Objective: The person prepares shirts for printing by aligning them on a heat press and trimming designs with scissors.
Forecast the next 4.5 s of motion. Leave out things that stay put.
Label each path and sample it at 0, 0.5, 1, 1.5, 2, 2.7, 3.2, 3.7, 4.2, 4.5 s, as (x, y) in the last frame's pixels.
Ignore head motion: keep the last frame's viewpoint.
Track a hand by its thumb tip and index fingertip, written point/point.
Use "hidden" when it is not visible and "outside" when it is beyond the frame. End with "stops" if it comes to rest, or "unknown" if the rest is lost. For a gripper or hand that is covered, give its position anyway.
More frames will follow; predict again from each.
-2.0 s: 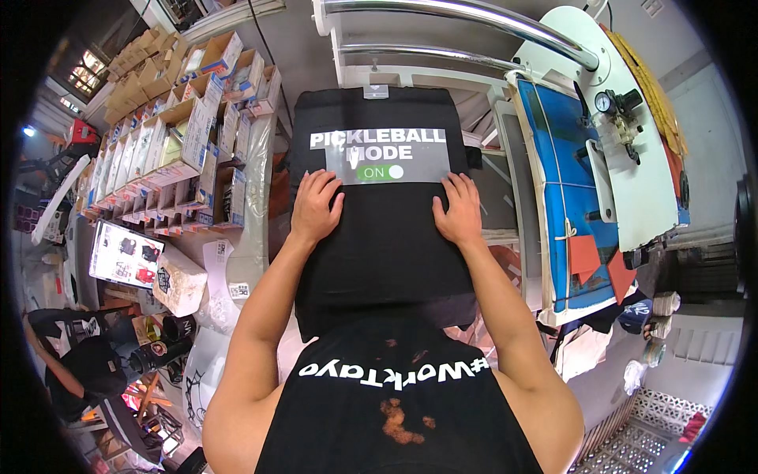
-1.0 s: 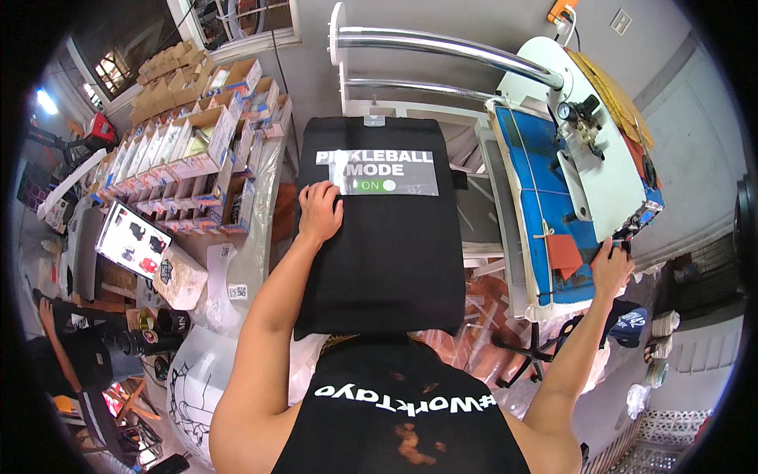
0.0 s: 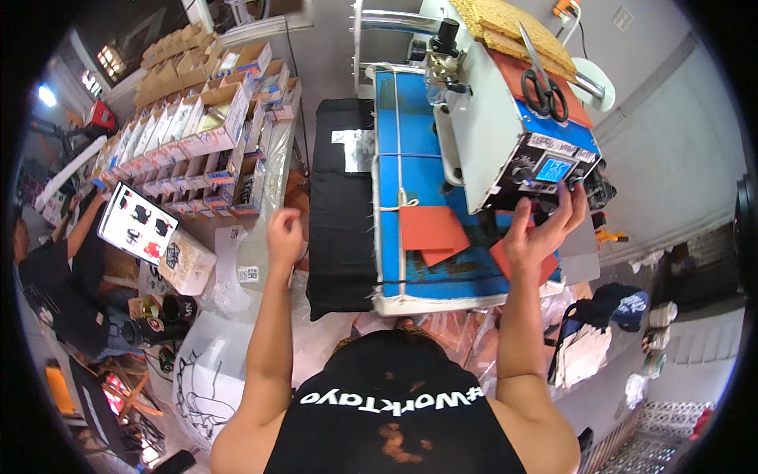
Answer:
blue and white sliding heat press head: (462, 172) (387, 183) (399, 178) (411, 177) stops
left hand: (296, 219)/(297, 213) (277, 322)/(276, 318) (362, 376)/(358, 371) (394, 452)/(390, 449) outside outside stops
right hand: (527, 197)/(567, 182) (433, 194)/(478, 168) (427, 198)/(447, 170) outside outside outside outside outside stops

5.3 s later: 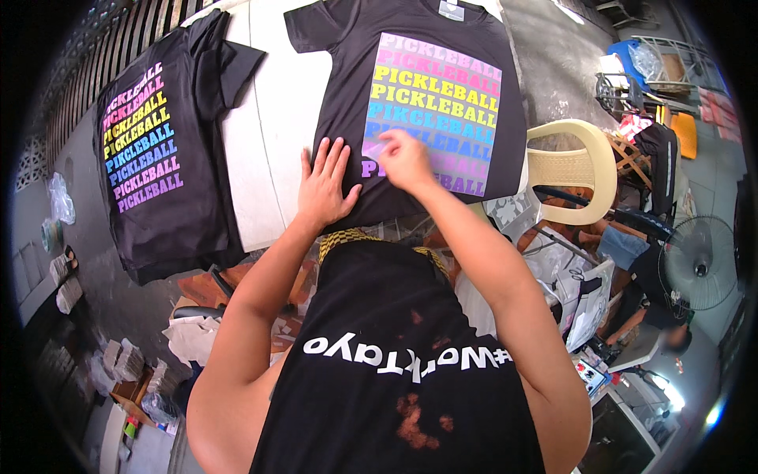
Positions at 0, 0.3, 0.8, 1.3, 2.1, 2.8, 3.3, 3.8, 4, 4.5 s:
black T-shirt with rainbow Pickleball print: (426, 113) (426, 113) (426, 113) (399, 102) (510, 277) (472, 366) (405, 403) outside outside (357, 441)
clear transfer film: (435, 114) (438, 111) (554, 227) (467, 341) (492, 324) hidden hidden hidden hidden hidden
left hand: (356, 186)/(345, 147) (331, 180)/(319, 147) (343, 82)/(334, 54) (358, 31)/(343, 19) (495, 206)/(496, 184) (469, 384)/(474, 371) (446, 381)/(449, 386) outside outside (416, 466)/(416, 463)
right hand: (386, 152)/(383, 142) (494, 108)/(499, 103) (575, 282)/(578, 282) (426, 370)/(430, 367) (471, 340)/(470, 341) (446, 330)/(466, 320) (344, 410)/(352, 408) outside outside (329, 473)/(327, 471)

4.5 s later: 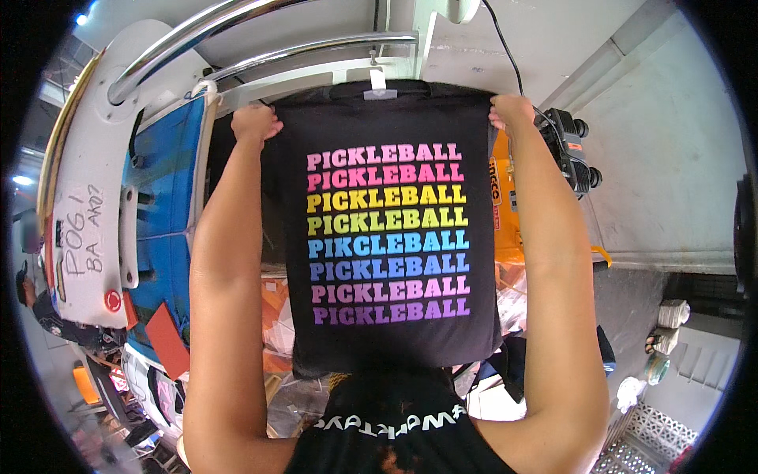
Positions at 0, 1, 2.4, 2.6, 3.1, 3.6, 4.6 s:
black Pickleball Mode T-shirt: (220, 154) (220, 154) (220, 154) (220, 154) (220, 154) (168, 285) (172, 420)
blue and white sliding heat press head: (130, 225) (130, 225) (182, 308) (223, 305) (336, 221) (352, 253) (252, 304)
black T-shirt with rainbow Pickleball print: (388, 228) (397, 255) (282, 264) stops
left hand: (271, 106)/(273, 111) (315, 379)/(317, 370) (241, 411)/(217, 394) (157, 395)/(151, 387) (190, 370)/(192, 364) (152, 323)/(159, 316) (197, 469)/(193, 456)
right hand: (489, 101)/(492, 106) (486, 356)/(495, 343) (368, 412)/(361, 408) (265, 408)/(282, 403) (471, 340)/(546, 319) (517, 317)/(566, 299) (93, 415)/(86, 400)

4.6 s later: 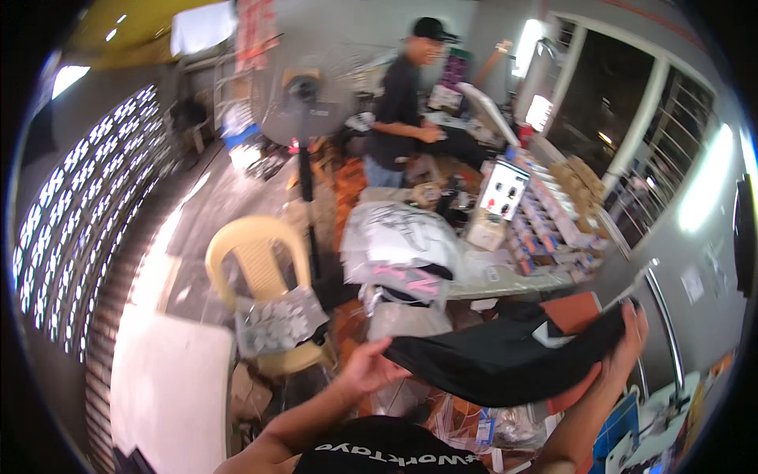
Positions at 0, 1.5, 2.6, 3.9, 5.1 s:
black Pickleball Mode T-shirt: (509, 358) (192, 386) (277, 263) hidden hidden
white T-shirt: hidden hidden (428, 245) (517, 379) (523, 357)
transfer sheet with black line drawing: (400, 231) (400, 231) (470, 210) (435, 235) (435, 235)
left hand: (386, 338)/(409, 340) (220, 419)/(206, 410) (456, 205)/(454, 204) (518, 380)/(529, 378) (529, 266)/(530, 268)
right hand: (627, 309)/(626, 299) (475, 452)/(476, 457) (459, 263)/(460, 267) (496, 404)/(509, 399) (543, 473)/(548, 467)

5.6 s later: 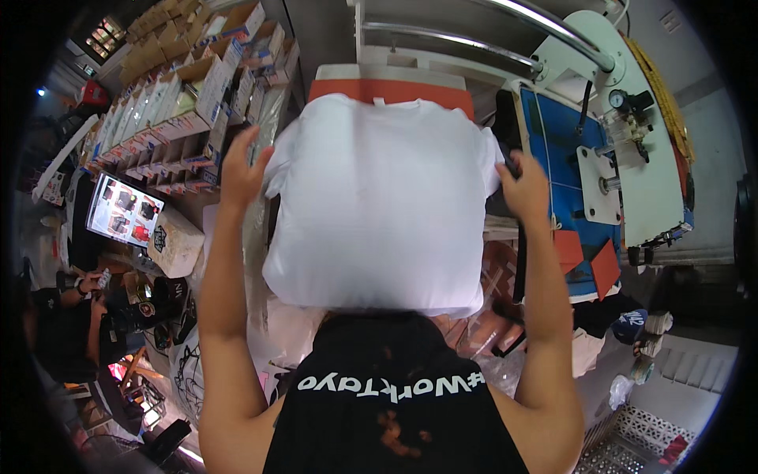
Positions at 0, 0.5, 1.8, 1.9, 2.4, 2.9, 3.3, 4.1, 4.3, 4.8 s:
left hand: (268, 158)/(255, 143) (283, 218)/(299, 215) (272, 260)/(282, 257) (272, 262)/(280, 261) (276, 260)/(280, 261) (376, 154)/(375, 139) (379, 137)/(386, 131) (377, 154)/(387, 137) (377, 153)/(382, 133) (327, 200)/(331, 192)
right hand: (497, 170)/(512, 162) (490, 231)/(482, 229) (496, 247)/(484, 246) (496, 246)/(485, 245) (494, 251)/(488, 250) (443, 262)/(454, 246) stops

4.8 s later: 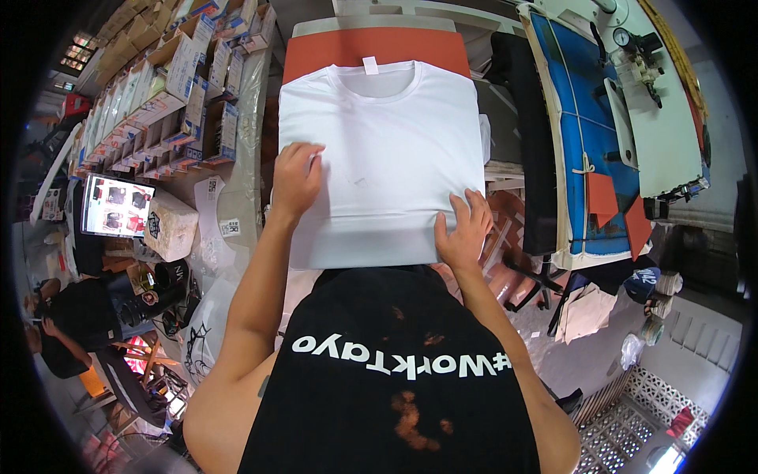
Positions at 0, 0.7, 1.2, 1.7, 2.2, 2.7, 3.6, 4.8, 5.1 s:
white T-shirt: (381, 166) (391, 164) (423, 207) (468, 331) (544, 407) (597, 405) (664, 331) (673, 140) (662, 93)
left hand: (317, 157)/(320, 148) (368, 67)/(357, 60) (417, 221)/(417, 207) (486, 372)/(494, 366) (550, 407)/(555, 403) (602, 400)/(604, 400) (669, 314)/(667, 316) (670, 153)/(668, 152) (658, 99)/(657, 97)
right hand: (443, 216)/(455, 197) (443, 214)/(456, 197) (451, 219)/(465, 186) (488, 372)/(477, 373) (542, 412)/(540, 407) (596, 406)/(595, 403) (667, 332)/(665, 328) (677, 135)/(674, 134) (668, 90)/(664, 87)

